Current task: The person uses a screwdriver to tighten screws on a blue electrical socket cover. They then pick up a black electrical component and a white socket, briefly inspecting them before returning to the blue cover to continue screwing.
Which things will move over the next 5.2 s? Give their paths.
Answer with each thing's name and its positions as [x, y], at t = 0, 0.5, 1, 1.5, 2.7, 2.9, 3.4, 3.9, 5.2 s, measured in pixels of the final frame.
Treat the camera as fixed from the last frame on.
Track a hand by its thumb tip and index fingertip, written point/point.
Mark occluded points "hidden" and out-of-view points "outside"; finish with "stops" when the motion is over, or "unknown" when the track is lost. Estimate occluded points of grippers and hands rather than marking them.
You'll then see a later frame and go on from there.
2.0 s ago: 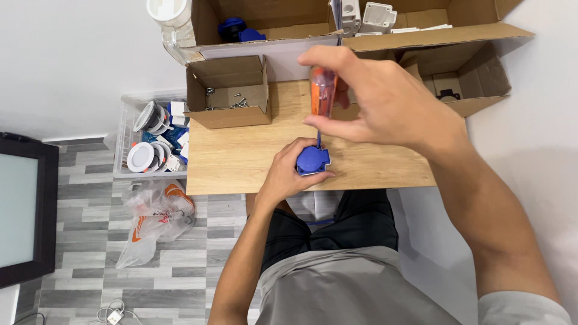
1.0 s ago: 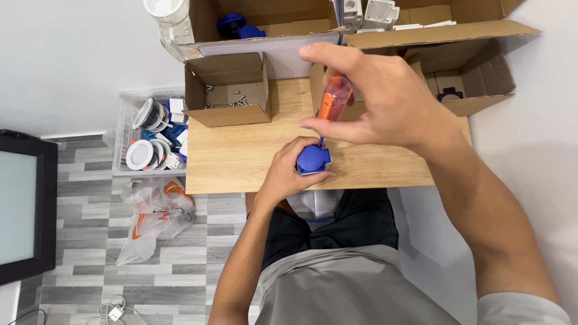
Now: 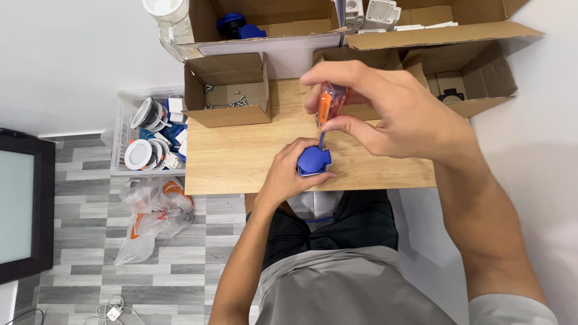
orange-handled screwdriver: [327, 110] [328, 108] [414, 143] [288, 87] [270, 85] [285, 81] [326, 103] [340, 113] [403, 174]
small silver screw: hidden hidden hidden hidden hidden [213, 80] [233, 92] [242, 94] [285, 165]
left hand: [335, 176]/[322, 146] [336, 176]/[321, 145] [334, 175]/[315, 152] [328, 170]/[311, 145] [333, 180]/[316, 150] [334, 183]/[316, 147] [244, 101]/[226, 86] [248, 95]/[247, 91] [289, 166]/[287, 161]
right hand: [325, 122]/[307, 79] [306, 133]/[321, 77] [436, 156]/[418, 123] [291, 93]/[310, 82] [265, 91]/[286, 72] [288, 86]/[315, 68] [335, 106]/[372, 93] [351, 121]/[388, 113] [424, 184]/[470, 172]

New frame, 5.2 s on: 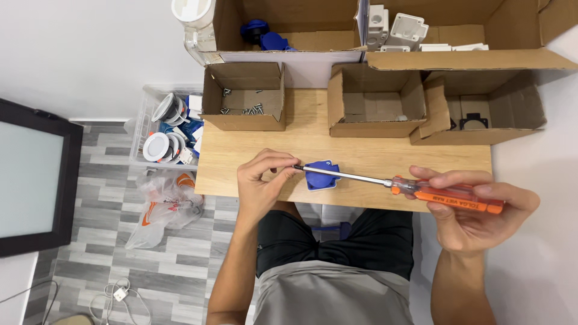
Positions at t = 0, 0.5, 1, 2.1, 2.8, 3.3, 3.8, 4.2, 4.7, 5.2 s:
orange-handled screwdriver: [414, 189] [404, 193] [402, 195] [386, 150] [377, 133] [371, 143] [365, 144] [364, 139] [369, 145] [368, 139]
blue-covered electrical socket: [322, 175] [322, 175] [322, 175] [330, 178] [330, 183] stops
small silver screw: [294, 167] [291, 177] [300, 187] [328, 173] [333, 171] hidden hidden hidden hidden hidden
left hand: [299, 168]/[298, 163] [299, 177]/[293, 175] [310, 189]/[305, 184] [354, 188]/[337, 159] [347, 199]/[346, 169] stops
right hand: [435, 201]/[485, 193] [429, 204]/[479, 195] [437, 208]/[488, 166] [383, 159]/[417, 112] [351, 145]/[384, 85] [325, 146]/[356, 114] [355, 161]/[353, 110] [324, 147]/[356, 97] [338, 148]/[355, 112] [352, 148]/[366, 102]

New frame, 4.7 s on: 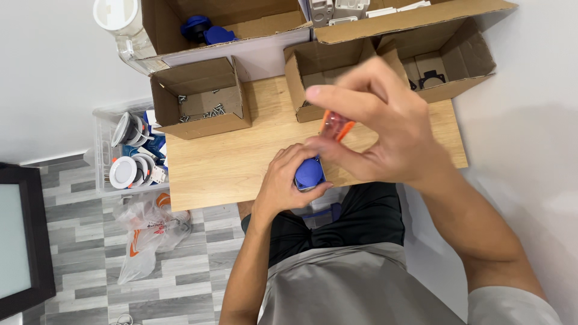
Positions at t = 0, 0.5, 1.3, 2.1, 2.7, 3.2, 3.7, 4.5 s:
orange-handled screwdriver: [335, 128] [332, 121] [338, 121] [332, 134] [329, 125] [333, 132] [319, 126] [331, 131]
right hand: [305, 138]/[313, 97] [319, 135]/[322, 83] [340, 137]/[319, 76] [286, 144]/[311, 105] [304, 146]/[308, 86] [291, 161]/[315, 92] [312, 145]/[315, 84] [337, 140]/[308, 99]

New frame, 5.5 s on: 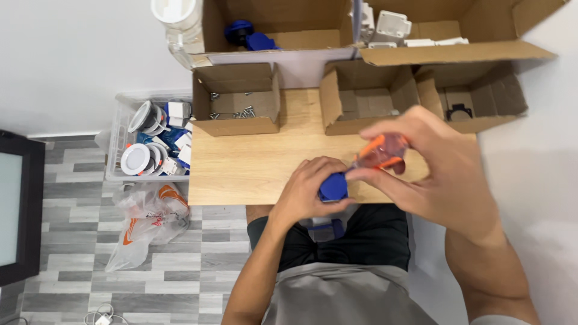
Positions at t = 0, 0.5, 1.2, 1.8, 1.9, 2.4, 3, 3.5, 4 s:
orange-handled screwdriver: [375, 156] [336, 117] [286, 98] [402, 157] [404, 171] [404, 194] [411, 203] [414, 210] [426, 208]
small silver screw: hidden [225, 85] [220, 89] [288, 140] [293, 157] [297, 188] [301, 191] [305, 193] [315, 204]
left hand: [353, 202]/[348, 169] [353, 202]/[338, 159] [353, 195]/[336, 156] [305, 179]/[296, 162] [300, 176]/[288, 162] [301, 188]/[300, 182] [303, 192]/[303, 185] [305, 192]/[308, 186] [310, 200]/[317, 197]
right hand: [348, 180]/[365, 138] [343, 132]/[358, 103] [290, 104]/[288, 89] [432, 172]/[444, 157] [436, 183]/[446, 168] [438, 206]/[441, 192] [445, 218]/[454, 200] [442, 224]/[454, 213] [454, 219]/[485, 191]

